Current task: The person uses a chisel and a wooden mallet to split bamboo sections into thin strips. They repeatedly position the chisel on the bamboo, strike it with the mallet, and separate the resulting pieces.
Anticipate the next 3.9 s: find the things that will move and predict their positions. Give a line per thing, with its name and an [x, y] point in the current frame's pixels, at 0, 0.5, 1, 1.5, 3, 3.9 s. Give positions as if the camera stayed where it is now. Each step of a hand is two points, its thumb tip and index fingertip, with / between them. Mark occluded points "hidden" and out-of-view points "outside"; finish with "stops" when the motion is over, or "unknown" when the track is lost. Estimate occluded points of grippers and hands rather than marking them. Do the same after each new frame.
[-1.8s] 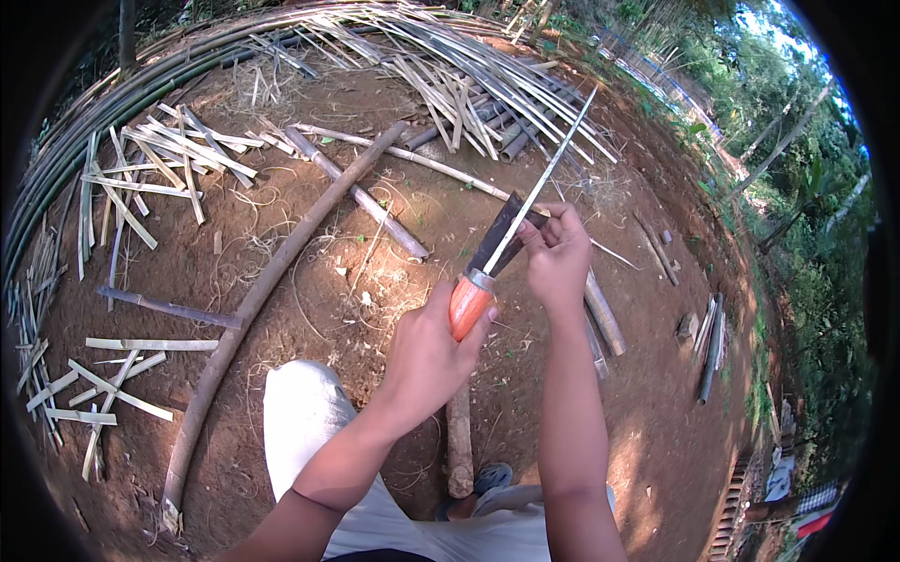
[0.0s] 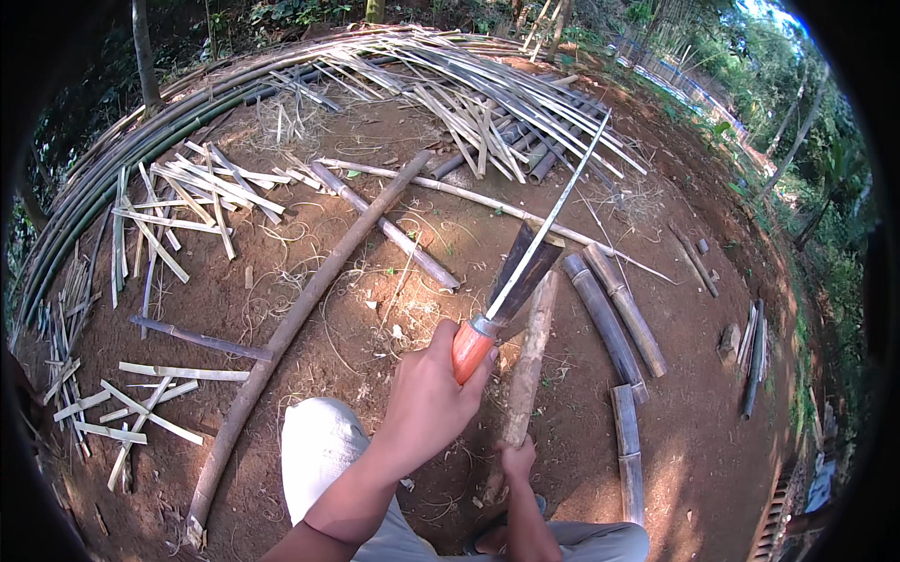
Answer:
machete with orange handle: [499, 302] [534, 324] [487, 323] [500, 327] [481, 345] [471, 355]
wooden club: [526, 372] [832, 297] [606, 270] [591, 313] [547, 359] [532, 385]
dark split bamboo slat: [520, 274] [517, 300] [513, 283] [542, 282] [546, 297] [549, 298]
left hand: [490, 356]/[464, 348] [497, 381]/[474, 356] [461, 371]/[445, 354] [473, 365]/[460, 350] [459, 371]/[453, 360] [452, 377]/[447, 367]
right hand: [503, 447]/[519, 434] [761, 322]/[771, 299] [610, 406]/[630, 367] [592, 401]/[609, 372] [526, 438]/[549, 422] [509, 452]/[525, 442]

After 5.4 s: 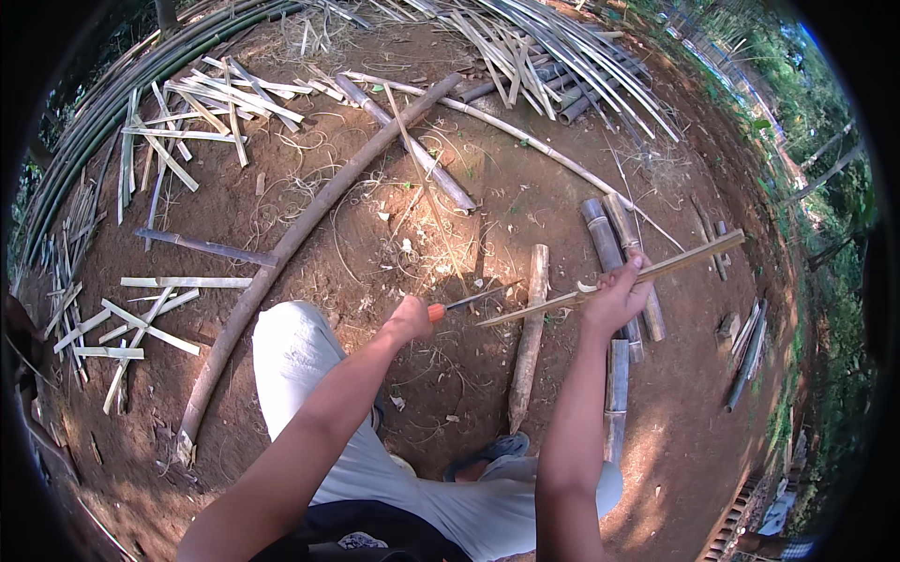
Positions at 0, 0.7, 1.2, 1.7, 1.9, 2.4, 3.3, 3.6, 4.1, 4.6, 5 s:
machete with orange handle: [457, 303] [437, 129] [562, 187] [543, 168] [549, 174] [516, 187] [444, 162] [485, 188] [578, 201] [592, 175] [560, 178]
dark split bamboo slat: [612, 285] [416, 208] [428, 233] [413, 245] [350, 238] [149, 266] stops
thick grey bamboo tube: [617, 400] [617, 400] [617, 400] [617, 400] [617, 400] [617, 400] [610, 412] [607, 415] [674, 283] [601, 210] [598, 206]
left hand: [427, 324]/[423, 317] [467, 167]/[461, 170] [565, 216]/[562, 232] [564, 216]/[562, 231] [557, 222]/[551, 233] [529, 238]/[515, 238] [425, 189]/[419, 193] [470, 212]/[463, 215] [565, 259]/[552, 251] [581, 242]/[551, 250] [549, 231]/[520, 240]
right hand: [635, 259]/[627, 252] [464, 254]/[475, 245] [458, 303]/[477, 289] [460, 326]/[469, 316] [408, 318]/[412, 301] [329, 296]/[330, 270] [594, 403]/[624, 395] [587, 406]/[613, 399] [657, 298]/[698, 288] [543, 215]/[599, 212] [530, 211]/[587, 209]

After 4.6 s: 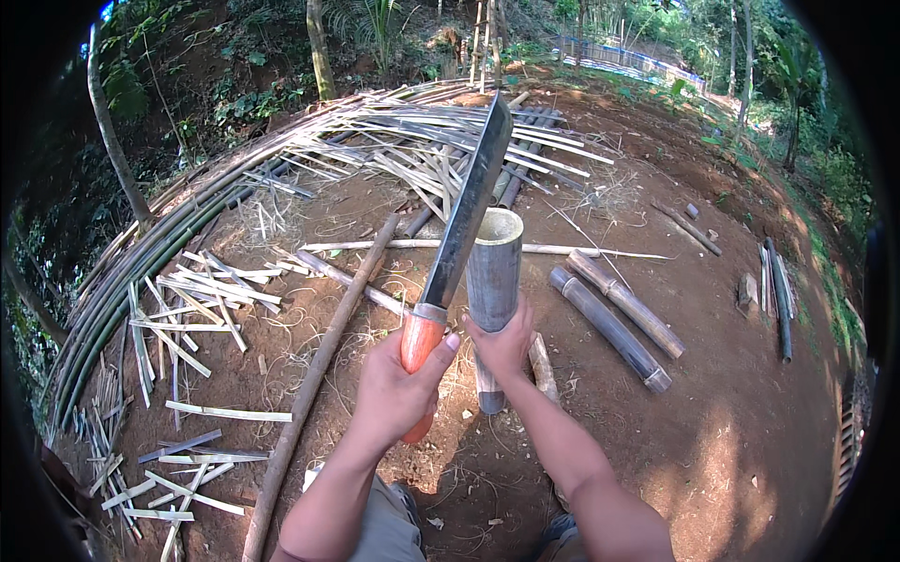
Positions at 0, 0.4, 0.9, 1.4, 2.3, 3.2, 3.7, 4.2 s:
machete with orange handle: [442, 281] [437, 291] [436, 266] [432, 294] [472, 292] [456, 319] [486, 314] [451, 328]
wooden club: [546, 382] [546, 382] [546, 382] [546, 382] [546, 382] [552, 412] [565, 408] [620, 293]
thick grey bamboo tube: [494, 295] [487, 293] [499, 299] [496, 309] [504, 315] [496, 320] stops
left hand: [457, 340]/[439, 358] [446, 339]/[428, 358] [447, 327]/[428, 346] [443, 352]/[409, 359] [485, 356]/[435, 357] [465, 383]/[423, 390] [496, 381]/[451, 382] [461, 394]/[422, 395]
right hand: [473, 318]/[523, 288] [464, 320]/[513, 291] [461, 330]/[510, 296] [455, 340]/[504, 304] [473, 355]/[516, 314] [541, 480]/[572, 459] [543, 440]/[555, 442] [582, 388]/[607, 358]

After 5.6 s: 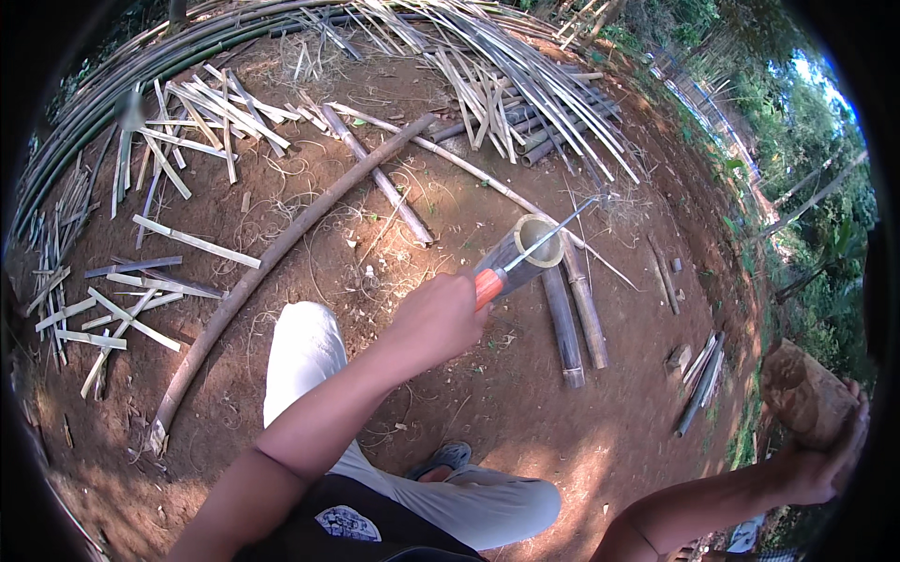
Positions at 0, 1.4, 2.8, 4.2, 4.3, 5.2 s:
machete with orange handle: [517, 261] [522, 286] [440, 284] [468, 294] [467, 293] [470, 241]
wooden club: [809, 400] [767, 431] [589, 277] [595, 285] [622, 290] [690, 335]
left hand: [485, 311]/[461, 294] [477, 330]/[470, 317] [399, 316]/[384, 304] [431, 320]/[419, 316] [430, 320]/[419, 315] [422, 245]/[417, 234]
right hand: [847, 411]/[857, 392] [717, 413]/[743, 405] [563, 370]/[588, 341] [567, 379]/[588, 354] [583, 372]/[606, 348] [645, 322]/[665, 319]

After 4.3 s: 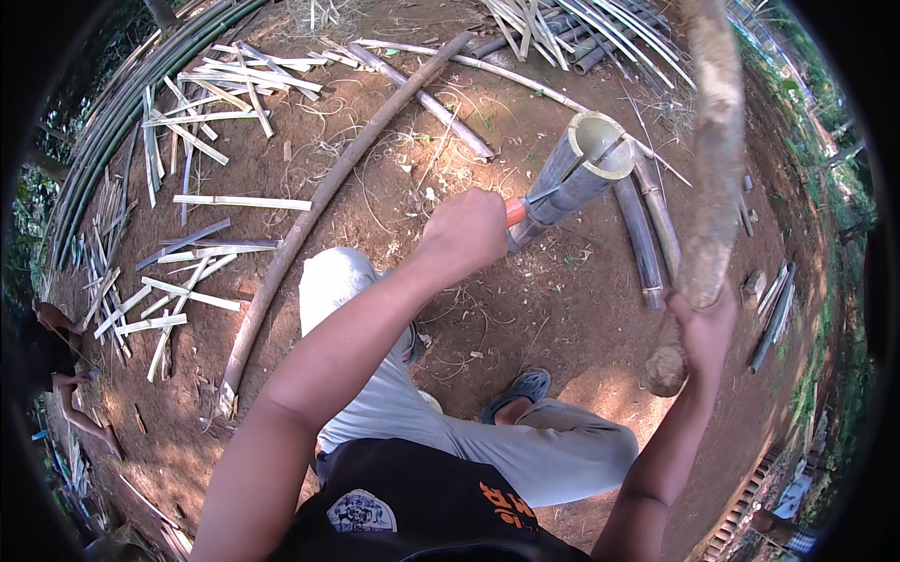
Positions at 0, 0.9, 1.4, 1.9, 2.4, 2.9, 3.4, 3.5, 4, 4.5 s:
machete with orange handle: [536, 200] [532, 142] [531, 139] [523, 140] [521, 140] [508, 139] [500, 139] [471, 133] [545, 150] [567, 190]
wooden club: [714, 190] [794, 244] [734, 170] [634, 187] [612, 215] [613, 262] [625, 244] [609, 258] [643, 261] [547, 301]
thick grey bamboo tube: [567, 180] [567, 180] [567, 180] [567, 180] [567, 180] [598, 159] [591, 160] [564, 146] [618, 169] [612, 204]
left hand: [495, 234]/[483, 229] [477, 152]/[469, 141] [476, 121]/[475, 120] [473, 110]/[476, 109] [475, 118]/[478, 114] [462, 114]/[460, 110] [449, 113]/[448, 103] [435, 112]/[433, 102] [514, 127]/[513, 125] [532, 182]/[524, 158]
right hand: [673, 291]/[696, 264] [739, 233]/[759, 232] [657, 271]/[674, 254] [589, 303]/[600, 289] [562, 311]/[574, 298] [541, 323]/[546, 316] [545, 314]/[559, 304] [532, 327]/[540, 315] [549, 316]/[569, 312] [567, 310]/[590, 311]

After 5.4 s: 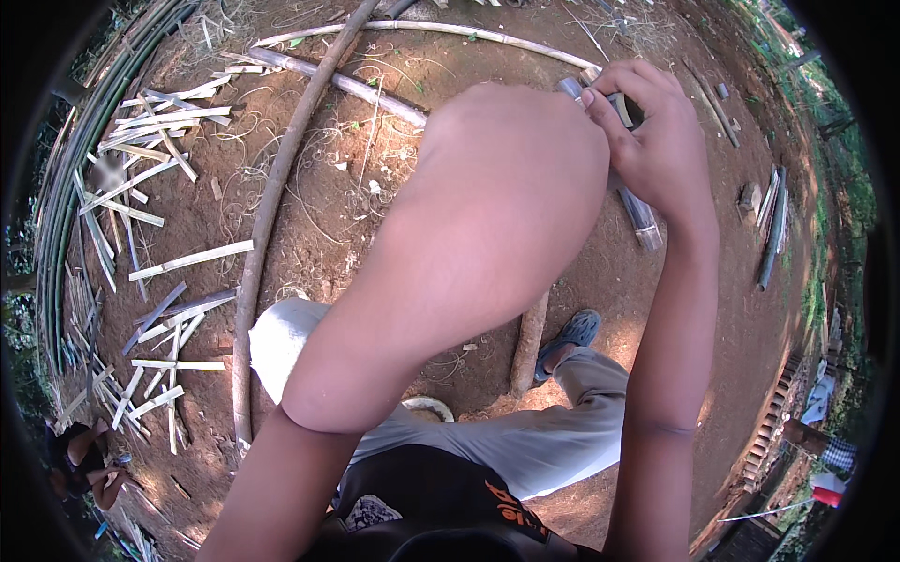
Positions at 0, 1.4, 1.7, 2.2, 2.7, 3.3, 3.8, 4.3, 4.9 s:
machete with orange handle: hidden [539, 154] [545, 166] [486, 183] [459, 221] [476, 236] [460, 239] [437, 255] [468, 245]
wooden club: [530, 337] [525, 270] [652, 226] [531, 154] [487, 146] [629, 117] [509, 174] [459, 161] [532, 129]
thick grey bamboo tube: [619, 112] [562, 152] stops
left hand: [540, 183]/[535, 178] [428, 97]/[437, 109] [477, 149]/[447, 142] [474, 207]/[418, 131] [440, 257]/[397, 208] [436, 277]/[391, 247] [428, 282]/[370, 266] [405, 305]/[343, 301] [429, 297]/[370, 293]
right hand: [592, 94]/[602, 90] [509, 322]/[529, 318] [583, 287]/[612, 276] [546, 339]/[582, 274] [544, 343]/[587, 260] [549, 342]/[607, 261] [535, 335]/[578, 280] [530, 352]/[571, 295] [542, 336]/[580, 285]

